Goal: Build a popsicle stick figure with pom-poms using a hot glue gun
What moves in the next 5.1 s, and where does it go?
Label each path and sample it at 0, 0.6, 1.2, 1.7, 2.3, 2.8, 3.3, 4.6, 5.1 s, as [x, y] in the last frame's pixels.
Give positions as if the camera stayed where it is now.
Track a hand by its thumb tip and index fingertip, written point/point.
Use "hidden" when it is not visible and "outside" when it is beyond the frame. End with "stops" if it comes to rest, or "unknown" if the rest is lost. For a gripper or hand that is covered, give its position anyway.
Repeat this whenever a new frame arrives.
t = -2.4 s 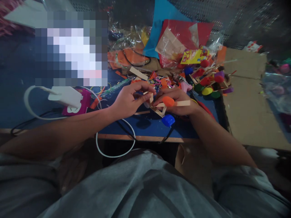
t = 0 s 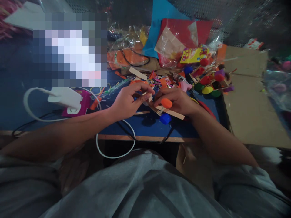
popsicle stick figure with pom-poms: [160, 107] [153, 109] [149, 106] [149, 105] [149, 106] [149, 106] [148, 107] [149, 107] [149, 104]
left hand: [155, 96]/[152, 94] [151, 98]/[154, 93] [149, 94]/[149, 83] [150, 94]/[148, 88] [149, 93]/[147, 89] [150, 92]/[147, 89] [148, 93]/[148, 89] [150, 93]/[148, 91] [146, 95]/[143, 84]
right hand: [159, 112]/[154, 109] [155, 108]/[147, 107] [153, 107]/[148, 107] [152, 107]/[147, 105] [151, 106]/[145, 104] [151, 106]/[146, 106] [151, 107]/[146, 107] [151, 110]/[149, 109] [153, 109]/[149, 108]

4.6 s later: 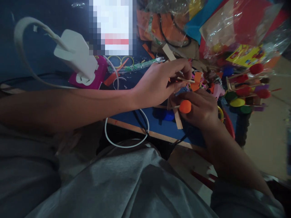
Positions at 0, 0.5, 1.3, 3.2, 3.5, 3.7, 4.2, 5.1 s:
popsicle stick figure with pom-poms: [176, 102] [176, 98] [179, 95] [192, 87] [196, 85] [194, 89] [195, 93] [197, 94]
left hand: [188, 85]/[187, 82] [179, 86]/[183, 70] [171, 91]/[182, 73] [203, 85]/[181, 76] [204, 84]/[181, 76] [204, 88]/[182, 79] [202, 99]/[184, 85] [205, 102]/[186, 85]
right hand: [175, 105]/[173, 103] [176, 105]/[173, 102] [181, 97]/[176, 91] [200, 92]/[197, 83] unknown

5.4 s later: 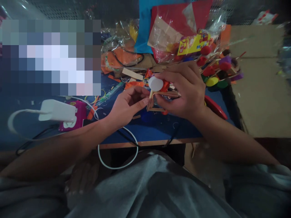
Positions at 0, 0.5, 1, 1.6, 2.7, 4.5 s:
popsicle stick figure with pom-poms: [155, 99] [152, 96] [148, 90] [145, 86] [141, 83] [131, 75]
scissors with red and yellow handles: hidden hidden [191, 102] [191, 102] [191, 102] [196, 69]
left hand: [153, 101]/[148, 95] [159, 105]/[150, 105] [146, 90]/[143, 92] [144, 88]/[142, 92] [139, 82]/[137, 87] [129, 77]/[131, 83]
right hand: [155, 93]/[152, 76] [152, 96]/[143, 79] [159, 102]/[154, 84] [150, 101]/[152, 97] [187, 81]/[189, 84] [182, 92]/[182, 84]

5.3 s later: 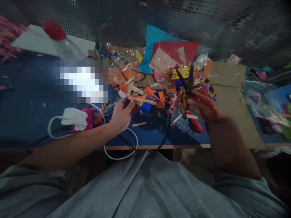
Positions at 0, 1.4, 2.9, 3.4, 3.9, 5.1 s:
popsicle stick figure with pom-poms: [138, 97] [139, 106] [146, 104] stops
scissors with red and yellow handles: [190, 94] [172, 123] [195, 95] [200, 93] [180, 99] [150, 126]
long wooden popsicle stick: hidden [144, 108] [153, 100] [156, 95] [140, 111] [132, 112]
left hand: [136, 99]/[135, 100] [141, 112]/[141, 107] [146, 107]/[144, 104] [150, 107]/[144, 110] [154, 115]/[145, 122] [141, 104]/[138, 118]
right hand: [186, 97]/[175, 98] [171, 134]/[161, 131] [171, 104]/[182, 98] [177, 99]/[188, 94] [161, 111]/[170, 102] [147, 133]/[144, 130]

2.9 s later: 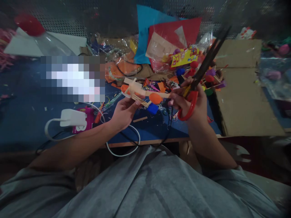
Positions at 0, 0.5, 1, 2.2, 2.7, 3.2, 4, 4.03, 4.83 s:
scissors with red and yellow handles: [196, 82] [202, 78] [179, 88] [150, 120] [149, 120] [152, 119] [191, 102] [191, 102] [188, 102]
long wooden popsicle stick: [150, 93] [152, 87] [137, 106] [129, 107] [130, 107] [122, 110] [129, 108] [129, 108] [134, 107]
left hand: [142, 101]/[142, 99] [148, 101]/[143, 105] [151, 109]/[144, 117] [137, 98]/[136, 113] [139, 98]/[137, 113] [138, 98]/[136, 113] [145, 100]/[136, 113] [145, 100]/[136, 114] [145, 99]/[138, 112]
right hand: [169, 95]/[182, 87] [176, 89]/[189, 82] [159, 104]/[169, 93] [146, 128]/[143, 125] [144, 128]/[143, 126] [143, 128]/[145, 127] [191, 109]/[196, 99] [191, 109]/[196, 99] [196, 104]/[197, 104]

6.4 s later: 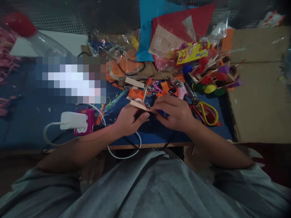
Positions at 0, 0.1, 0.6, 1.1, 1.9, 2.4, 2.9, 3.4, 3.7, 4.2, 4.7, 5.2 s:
popsicle stick figure with pom-poms: [145, 99] [147, 103] [149, 102] [149, 104] [152, 106] [152, 106] [151, 107] [150, 109] [148, 110] [146, 108] stops
long wooden popsicle stick: [142, 107] [146, 102] [153, 89] [157, 90] [158, 82] [153, 88] [152, 91] [149, 93] [149, 95] [147, 99] [146, 105] [145, 105]
left hand: [150, 114]/[146, 115] [147, 109]/[142, 108] [146, 110]/[143, 95] [142, 109]/[144, 93] [142, 112]/[146, 94] [144, 113]/[147, 92] [144, 115]/[147, 100] [148, 113]/[145, 98] [147, 114]/[146, 98] [145, 105]/[142, 92] [145, 104]/[144, 94] [146, 106]/[144, 95]
right hand: [156, 111]/[151, 111] [159, 106]/[156, 107] [161, 99]/[158, 95] [161, 99]/[157, 90] [162, 92]/[161, 85] [159, 98]/[163, 99] [158, 100]/[161, 101] [156, 102]/[159, 103] [155, 105]/[160, 107] [156, 110]/[159, 113] [154, 114]/[155, 117] [154, 114]/[150, 116]

